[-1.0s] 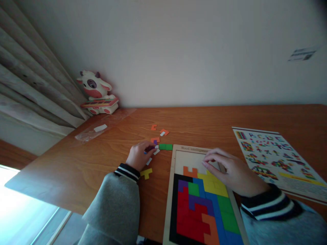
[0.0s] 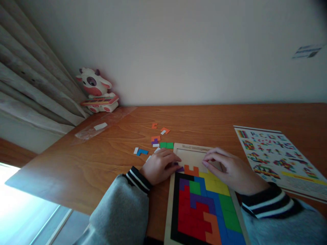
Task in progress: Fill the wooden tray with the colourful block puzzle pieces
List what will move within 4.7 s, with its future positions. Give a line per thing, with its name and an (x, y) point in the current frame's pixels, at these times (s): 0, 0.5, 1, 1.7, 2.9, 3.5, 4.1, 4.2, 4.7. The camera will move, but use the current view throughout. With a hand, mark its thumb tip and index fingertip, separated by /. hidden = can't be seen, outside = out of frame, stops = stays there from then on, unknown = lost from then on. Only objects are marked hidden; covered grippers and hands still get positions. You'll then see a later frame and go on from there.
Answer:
blue angular piece: (142, 152) (142, 152) (142, 152) hidden (144, 149) (149, 152) (190, 162) (191, 162) (189, 159)
left hand: (181, 167)/(181, 163) (183, 169)/(183, 168) (180, 166)/(183, 166) (157, 151)/(159, 148) (145, 154)/(143, 148) (149, 156)/(146, 156) (184, 164)/(184, 162) (185, 164)/(186, 163) (182, 159)/(184, 153)
right hand: (206, 162)/(204, 163) (204, 163)/(203, 165) (199, 172)/(191, 169) (199, 168)/(194, 168) (218, 157)/(211, 154) (218, 156)/(212, 155) (200, 164)/(195, 162) (199, 162)/(195, 162) (196, 160)/(190, 159)

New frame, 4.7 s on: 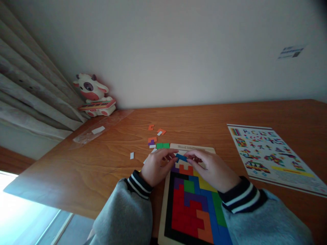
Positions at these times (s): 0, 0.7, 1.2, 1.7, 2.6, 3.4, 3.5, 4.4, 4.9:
blue angular piece: (182, 158) (179, 153) (188, 161) (205, 150) (205, 146) (201, 150) stops
left hand: (176, 159)/(178, 153) (173, 156)/(174, 154) (182, 164)/(182, 162) (186, 173)/(188, 170) (186, 173)/(189, 173) (181, 166)/(184, 163) (181, 167)/(184, 164) (155, 139)/(155, 135) (158, 143)/(156, 137)
right hand: (190, 159)/(184, 158) (193, 157)/(188, 150) (188, 164)/(185, 161) (205, 152)/(204, 143) (205, 151)/(204, 146) (203, 153)/(205, 145) (203, 152)/(206, 147) (205, 151)/(204, 149) (206, 152)/(204, 149)

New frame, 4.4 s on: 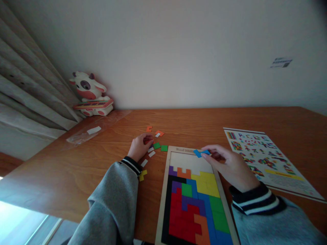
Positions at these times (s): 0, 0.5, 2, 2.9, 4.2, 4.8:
blue angular piece: (201, 152) (201, 153) (201, 154) (201, 155) (200, 156) (190, 159)
orange U-shaped piece: (149, 140) (148, 142) (142, 139) (141, 140) (182, 168) (180, 169)
left hand: (154, 141)/(153, 137) (156, 145)/(155, 139) (147, 141)/(146, 140) (144, 143)/(142, 138) (182, 164)/(184, 164) (184, 162)/(184, 155)
right hand: (203, 154)/(202, 152) (204, 156)/(202, 152) (204, 157)/(201, 153) (205, 157)/(202, 154) (203, 158)/(200, 155) (196, 160)/(193, 158)

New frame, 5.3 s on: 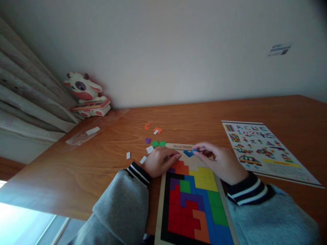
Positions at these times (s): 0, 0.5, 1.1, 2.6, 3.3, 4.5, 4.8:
blue angular piece: (190, 152) (184, 157) (154, 137) (151, 139) stops
green square piece: (162, 144) (162, 144) (162, 144) (161, 144) (165, 142) (192, 167) (192, 167)
left hand: (179, 156)/(181, 158) (181, 160)/(182, 155) (151, 137)/(151, 135) (160, 147)/(161, 145) (164, 147)/(164, 141) (157, 148)/(159, 145) (158, 148)/(159, 144)
right hand: (197, 152)/(193, 151) (192, 157)/(189, 155) (197, 152)/(194, 151) (198, 152)/(195, 152) (198, 150)/(196, 149) (192, 164)/(191, 164) (194, 155)/(193, 159)

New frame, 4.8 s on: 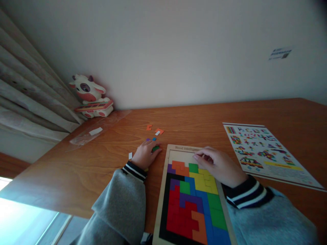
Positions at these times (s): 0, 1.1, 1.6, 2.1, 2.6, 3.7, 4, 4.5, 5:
green square piece: (155, 148) (155, 147) (168, 148) (197, 157) (206, 166) stops
left hand: (160, 149)/(160, 145) (157, 148)/(158, 145) (171, 153)/(172, 143) (185, 165)/(187, 156) (189, 177)/(194, 173) (176, 157)/(180, 156) (158, 148)/(161, 146) (144, 150)/(145, 147) (144, 174)/(146, 156)
right hand: (196, 156)/(195, 160) (197, 155)/(195, 157) (194, 155)/(192, 156) (200, 154)/(198, 157) (203, 162)/(200, 161) (203, 162)/(201, 162) (205, 161)/(202, 160) stops

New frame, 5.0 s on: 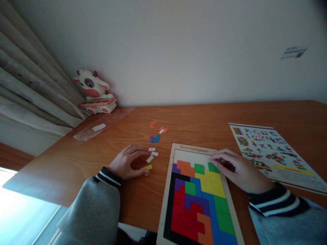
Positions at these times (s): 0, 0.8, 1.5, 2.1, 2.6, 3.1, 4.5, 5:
blue angular piece: (156, 139) (156, 139) (156, 145) (155, 150) (157, 147) stops
small purple T-shaped piece: (152, 138) (152, 138) (152, 138) (152, 138) (152, 138) (149, 146) (193, 155) (201, 157)
orange C-shaped piece: (153, 125) (153, 125) (159, 129) (154, 139) stops
orange notched piece: (163, 129) (163, 129) (167, 131) (163, 143) (164, 140) stops
small white rectangular piece: (161, 131) (161, 131) (165, 134) (160, 147) stops
small white rectangular piece: (152, 149) (152, 149) (152, 149) (152, 149) (152, 149) (145, 148) stops
left hand: (148, 172)/(150, 154) (147, 153)/(147, 142) (167, 148)/(167, 131) (160, 166)/(159, 143) (156, 160)/(152, 143) (153, 152)/(151, 146) (194, 159)/(188, 159) (192, 169)/(193, 165)
right hand: (213, 163)/(210, 162) (212, 161)/(208, 160) (210, 162)/(207, 160) (210, 163)/(208, 161) (211, 162)/(207, 158) (215, 150)/(210, 146) (193, 161)/(188, 158) (204, 158)/(201, 159)

